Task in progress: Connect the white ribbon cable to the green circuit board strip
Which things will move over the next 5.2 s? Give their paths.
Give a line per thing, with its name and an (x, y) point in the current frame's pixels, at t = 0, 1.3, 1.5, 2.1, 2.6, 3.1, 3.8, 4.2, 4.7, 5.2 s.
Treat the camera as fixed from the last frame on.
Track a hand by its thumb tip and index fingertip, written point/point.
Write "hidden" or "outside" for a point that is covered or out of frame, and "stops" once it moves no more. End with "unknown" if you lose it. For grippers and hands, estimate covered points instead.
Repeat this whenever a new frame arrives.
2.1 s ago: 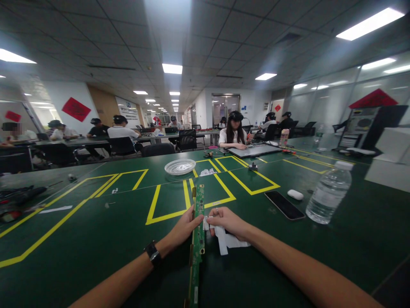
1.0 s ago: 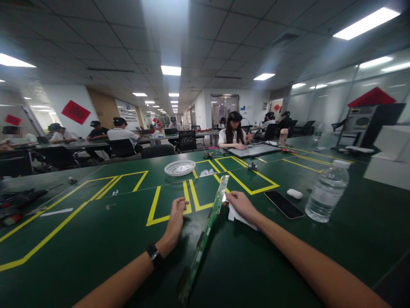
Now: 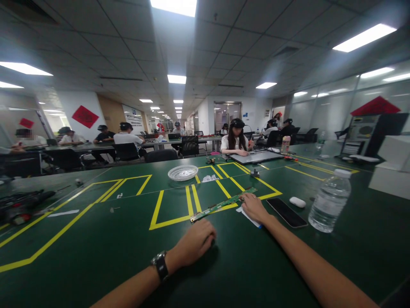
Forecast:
green circuit board strip: (225, 204) (215, 187) stops
right hand: (244, 203)/(241, 199) (241, 202)/(239, 194) (241, 202)/(238, 195) (241, 202)/(239, 189) (241, 202)/(239, 190) (241, 202)/(239, 194) (238, 200)/(239, 193) (237, 200)/(239, 193) (238, 201)/(237, 198) (239, 201)/(237, 198)

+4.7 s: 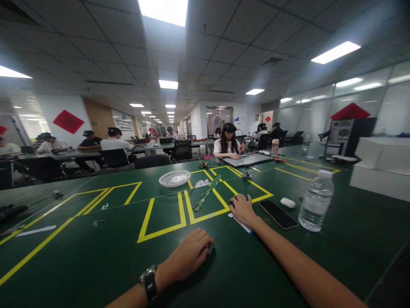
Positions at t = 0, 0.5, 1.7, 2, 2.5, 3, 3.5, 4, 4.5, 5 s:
green circuit board strip: (208, 192) (208, 192) (208, 192) (208, 192) (193, 221) (191, 222) (195, 224) (192, 230) (198, 235) (198, 232)
white ribbon cable: (240, 222) (240, 222) (240, 222) (240, 222) (240, 222) (240, 222) (240, 228) (217, 252) (226, 252) (226, 253)
left hand: (207, 249)/(214, 249) (207, 249)/(213, 252) (205, 240)/(210, 242) (197, 218)/(201, 211) (195, 219)/(196, 217) (197, 223)/(197, 220) (203, 221)/(199, 212) (201, 222)/(199, 234) (204, 225)/(203, 229) (205, 225)/(205, 223)
right hand: (230, 205)/(230, 202) (231, 204)/(230, 202) (233, 204)/(231, 206) (233, 205)/(231, 205) (234, 206)/(232, 203) (233, 208)/(235, 201) (230, 213)/(229, 207) (203, 235)/(202, 228) (206, 225)/(210, 233) (207, 226)/(210, 234)

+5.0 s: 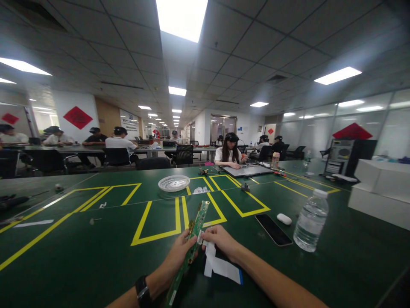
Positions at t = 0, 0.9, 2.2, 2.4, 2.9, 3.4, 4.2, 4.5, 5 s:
green circuit board strip: (192, 241) (194, 242) (196, 242) (209, 232) (214, 226) (207, 212) (206, 204) (203, 221) (194, 235)
white ribbon cable: (218, 265) (220, 264) (223, 258) (235, 241) (244, 239) (239, 234) stops
left hand: (199, 235)/(199, 233) (199, 237)/(199, 231) (196, 234)/(201, 230) (178, 219)/(178, 218) (175, 219)/(175, 221) (168, 214)/(167, 215) (183, 232)/(189, 234) (182, 226)/(186, 226) (189, 236)/(196, 227)
right hand: (201, 235)/(204, 244) (201, 235)/(205, 242) (203, 230)/(205, 240) (221, 216)/(223, 225) (236, 217)/(232, 217) (235, 219)/(228, 207) (205, 236)/(198, 229) (194, 250)/(191, 236) (181, 249)/(188, 246)

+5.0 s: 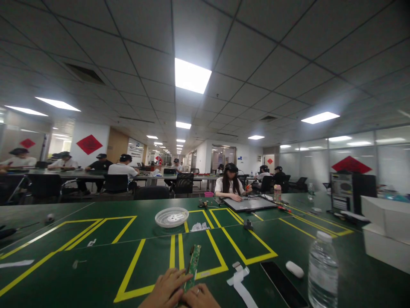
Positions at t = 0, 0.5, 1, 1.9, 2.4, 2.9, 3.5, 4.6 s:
green circuit board strip: (188, 288) (188, 291) (190, 280) (179, 303) outside outside outside outside
white ribbon cable: (241, 284) (241, 284) (235, 291) outside outside outside outside outside
left hand: (182, 290)/(192, 276) (192, 302)/(196, 282) (190, 285)/(193, 259) (191, 286)/(191, 283) (191, 281)/(195, 284) (192, 282)/(199, 282) (193, 283)/(200, 282) (195, 295)/(204, 287)
right hand: outside/(180, 306) (234, 264)/(235, 263) (236, 268)/(234, 264) (198, 281)/(198, 283) (193, 287)/(193, 289) (196, 282)/(196, 291) (197, 283)/(196, 291) (194, 288)/(196, 296)

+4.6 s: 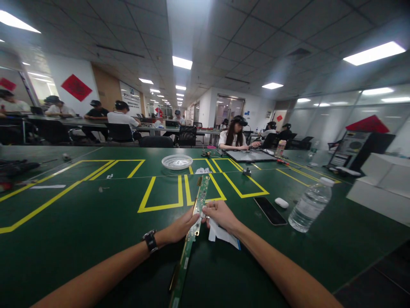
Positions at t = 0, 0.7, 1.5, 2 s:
green circuit board strip: (194, 224) (208, 195) (212, 191) (212, 191)
white ribbon cable: (220, 233) (228, 209) stops
left hand: (201, 214)/(209, 209) (168, 190)/(170, 190) (170, 191)/(172, 192) (172, 193)/(174, 193)
right hand: (201, 210)/(202, 214) (236, 193)/(234, 193) (231, 197)/(229, 188) (230, 198)/(229, 186)

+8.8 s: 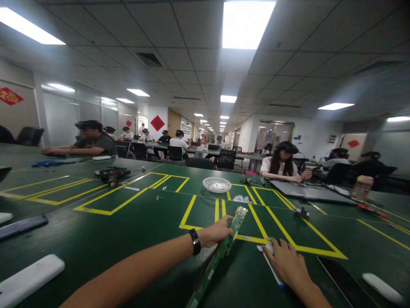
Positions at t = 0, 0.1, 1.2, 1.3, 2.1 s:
green circuit board strip: (224, 247) (225, 244) (211, 263) (209, 269) (212, 270)
white ribbon cable: (270, 264) (270, 264) (240, 280) (242, 284) (243, 291)
left hand: (234, 236)/(237, 220) (230, 236)/(232, 226) (223, 237)/(222, 235) (224, 238)/(223, 236) (224, 240)/(224, 239)
right hand: (265, 245)/(271, 239) (261, 247)/(261, 239) (231, 249)/(232, 260) (232, 249)/(233, 259) (227, 255)/(229, 263)

